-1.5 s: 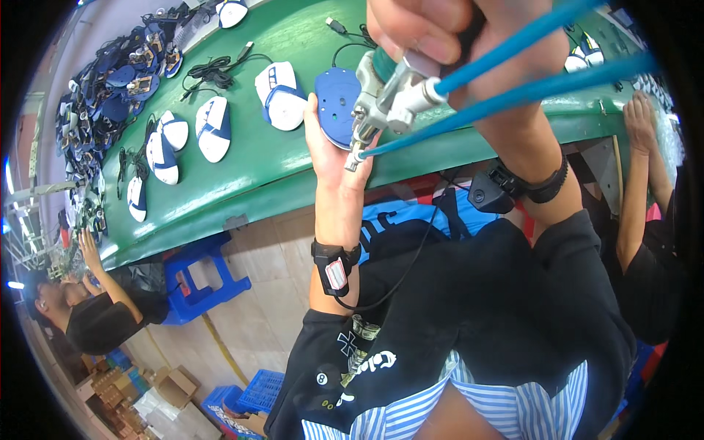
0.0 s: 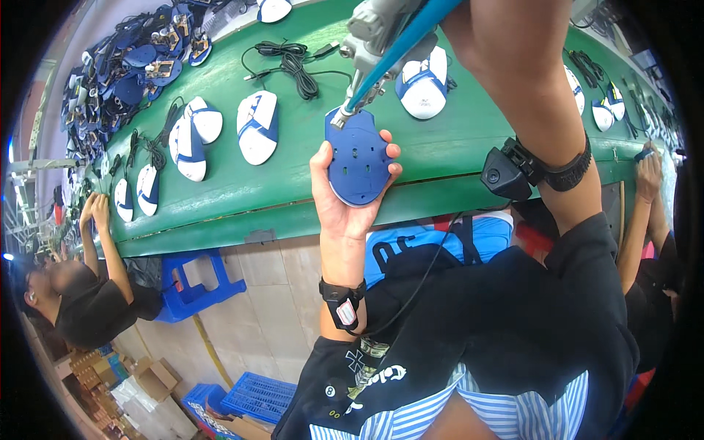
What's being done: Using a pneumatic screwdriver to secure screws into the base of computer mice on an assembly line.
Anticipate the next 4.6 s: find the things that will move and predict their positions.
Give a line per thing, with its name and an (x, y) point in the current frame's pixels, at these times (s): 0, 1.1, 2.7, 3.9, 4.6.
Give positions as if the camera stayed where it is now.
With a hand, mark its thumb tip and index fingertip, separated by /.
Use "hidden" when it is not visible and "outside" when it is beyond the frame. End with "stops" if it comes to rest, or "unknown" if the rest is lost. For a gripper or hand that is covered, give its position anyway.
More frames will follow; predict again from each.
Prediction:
pneumatic screwdriver with blue hoses: hidden hidden hidden (364, 230) (399, 193)
blue and white wired mouse: (356, 157) (353, 154) (332, 149) (321, 147) (325, 140)
left hand: (317, 142)/(363, 121) (315, 136)/(360, 118) (295, 138)/(332, 113) (294, 142)/(333, 121) (300, 127)/(338, 105)

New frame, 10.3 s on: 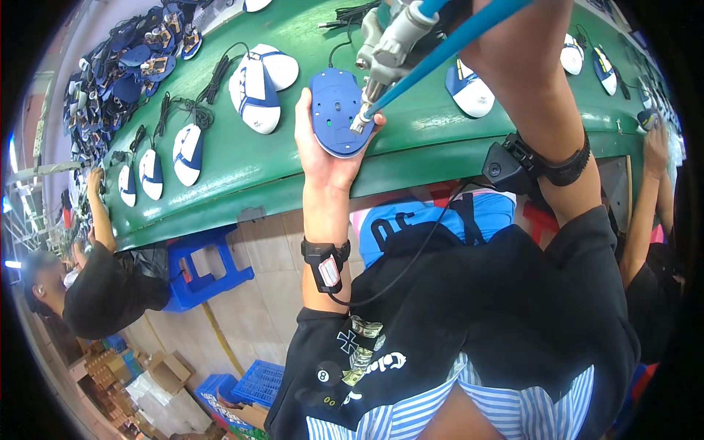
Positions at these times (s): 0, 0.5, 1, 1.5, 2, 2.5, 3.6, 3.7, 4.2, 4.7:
pneumatic screwdriver with blue hoses: hidden (420, 60) (590, 40) (297, 5) (210, 59) (206, 73) (173, 111) (171, 114) (191, 131) (240, 108)
blue and white wired mouse: (339, 112) (348, 107) (364, 60) stops
blue and white wired mouse: (255, 95) (255, 95) (274, 123) (292, 150) (280, 152) (271, 156) (270, 156) (269, 155) (266, 159) (247, 160)
left hand: (305, 92)/(340, 79) (312, 85)/(350, 71) (306, 54)/(243, 37) (255, 143)/(290, 112) (256, 144)/(297, 114) (248, 144)/(290, 114) (253, 139)/(285, 111) (252, 140)/(283, 112) (247, 144)/(286, 112) (238, 141)/(263, 109)

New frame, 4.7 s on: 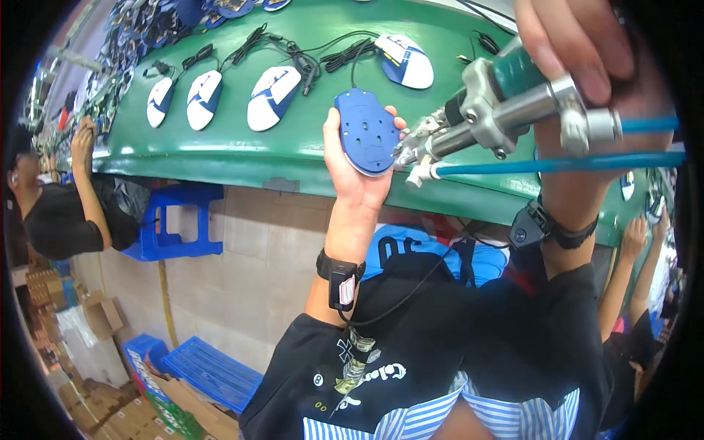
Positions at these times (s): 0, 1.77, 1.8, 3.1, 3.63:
pneumatic screwdriver with blue hoses: (495, 108) (445, 52) (442, 51) (660, 130) (656, 101)
blue and white wired mouse: (367, 132) (360, 127) (357, 127) (436, 70) (437, 59)
left hand: (327, 111)/(365, 96) (316, 104)/(352, 86) (315, 104)/(351, 86) (423, 98)/(431, 54) (443, 78)/(437, 43)

